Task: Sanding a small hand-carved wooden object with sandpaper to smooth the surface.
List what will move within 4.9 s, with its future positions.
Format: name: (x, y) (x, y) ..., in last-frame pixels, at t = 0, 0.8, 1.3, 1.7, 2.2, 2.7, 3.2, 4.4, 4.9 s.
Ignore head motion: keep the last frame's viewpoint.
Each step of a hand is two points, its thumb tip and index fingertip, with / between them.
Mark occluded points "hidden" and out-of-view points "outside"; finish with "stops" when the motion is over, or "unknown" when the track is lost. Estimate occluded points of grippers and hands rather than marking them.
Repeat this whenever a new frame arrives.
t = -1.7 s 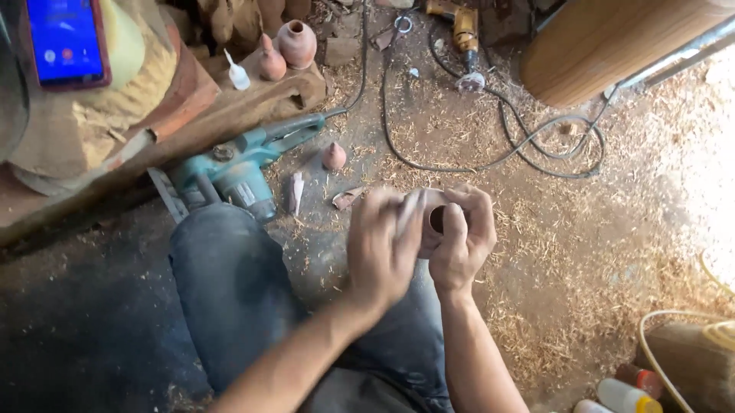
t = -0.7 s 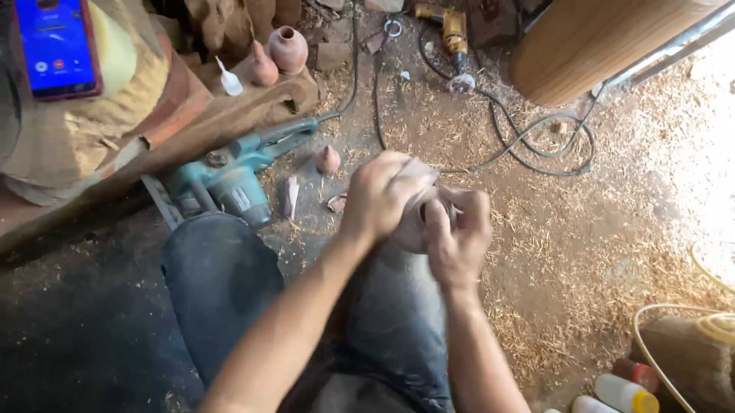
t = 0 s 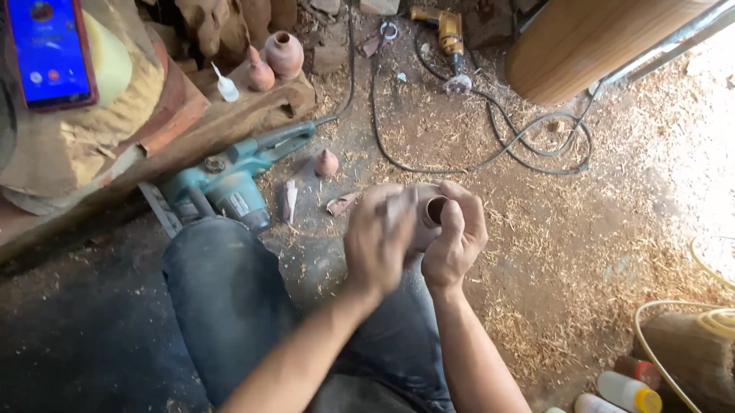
small round wooden vase: (426, 217) (425, 224) (422, 240) (420, 227) (436, 228) (444, 229) (442, 232) (436, 227) (435, 214)
folded piece of sandpaper: (399, 208) (393, 273) (410, 224) (403, 196) (409, 217) (410, 210) (402, 208) (418, 194) (423, 194)
left hand: (412, 201)/(412, 199) (405, 282)/(399, 286) (417, 231)/(401, 236) (408, 199)/(391, 212) (418, 224)/(410, 226) (422, 216)/(415, 228) (413, 211)/(408, 226) (419, 206)/(415, 207) (434, 188)/(418, 200)
right hand: (447, 199)/(438, 182) (442, 233)/(459, 186) (410, 269)/(419, 199) (430, 252)/(419, 192) (432, 227)/(441, 188) (440, 248)/(452, 195) (439, 262)/(464, 203) (477, 218)/(455, 199) (464, 199)/(443, 182)

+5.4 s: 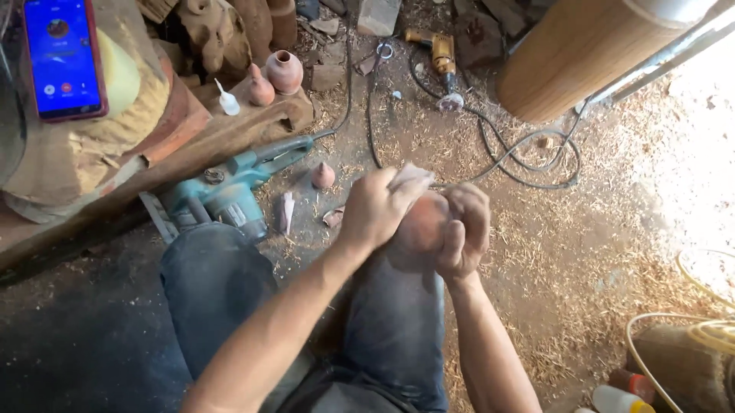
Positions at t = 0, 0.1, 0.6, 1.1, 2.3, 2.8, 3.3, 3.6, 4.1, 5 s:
small round wooden vase: (423, 223) (422, 224) (425, 217) (424, 221) (417, 220) (405, 228) (421, 215) (418, 210) (409, 235) (418, 263)
folded piece of sandpaper: (411, 178) (400, 198) (439, 225) (415, 189) (422, 234) (374, 172) (413, 217) (418, 212) (410, 197) (401, 238)
left hand: (420, 184)/(403, 203) (414, 200)/(396, 206) (429, 219)/(414, 226) (420, 182)/(401, 201) (428, 236)/(407, 234) (397, 183)/(389, 198) (435, 224)/(407, 225) (424, 216)/(402, 217) (409, 189)/(400, 195) (406, 223)/(389, 246)
right hand: (452, 218)/(449, 191) (448, 216)/(443, 189) (454, 204)/(437, 198) (450, 199)/(434, 195) (448, 207)/(432, 200) (442, 208)/(424, 202) (445, 203)/(426, 197) (444, 198)/(424, 194) (441, 215)/(425, 204) (455, 240)/(430, 236)

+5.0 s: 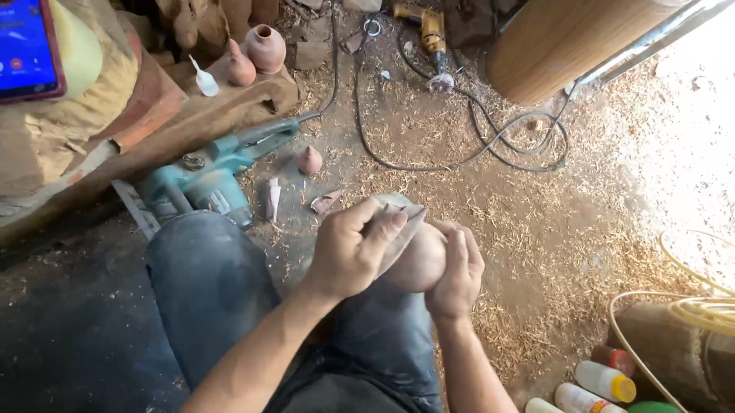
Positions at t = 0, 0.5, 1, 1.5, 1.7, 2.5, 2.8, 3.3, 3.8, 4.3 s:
small round wooden vase: (416, 257) (400, 237) (407, 252) (431, 235) (424, 229) (420, 230) (422, 234) (415, 226) (416, 223) (416, 213)
folded piece of sandpaper: (401, 233) (395, 189) (369, 256) (415, 204) (399, 216) (403, 197) (396, 223) (392, 212) (418, 175) (393, 210)
left hand: (406, 217)/(387, 240) (392, 178)/(380, 191) (358, 220)/(370, 257) (425, 210)/(409, 207) (409, 214)/(394, 210) (412, 197)/(396, 205) (410, 216)/(404, 206) (408, 202)/(402, 194) (422, 186)/(407, 189) (417, 206)/(406, 202)
right hand: (454, 234)/(428, 230) (438, 225)/(422, 222) (452, 276)/(442, 234) (429, 247)/(438, 199) (436, 230)/(439, 205) (413, 236)/(429, 213) (419, 240)/(443, 224) (430, 232)/(426, 225) (426, 226)/(431, 213) (433, 217)/(427, 219)

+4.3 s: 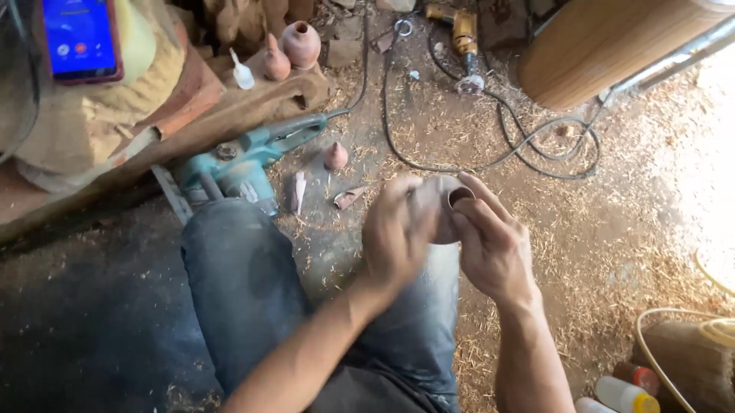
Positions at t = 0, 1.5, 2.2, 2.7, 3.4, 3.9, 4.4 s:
small round wooden vase: (443, 209) (434, 207) (324, 201) (319, 201) (338, 195) (352, 208) (320, 205)
folded piece of sandpaper: (420, 204) (334, 186) (331, 169) (328, 157) stops
left hand: (445, 201)/(433, 197) (363, 188)/(336, 180) (354, 240)/(318, 188) (273, 189)/(305, 169) (359, 234)/(302, 189) (367, 252)/(311, 189) (283, 184)/(315, 177)
right hand: (461, 214)/(454, 215) (442, 200)/(458, 205) (353, 167)/(340, 160) (312, 257)/(343, 155) (375, 168)/(334, 151) (403, 179)/(362, 178) (327, 229)/(332, 181)

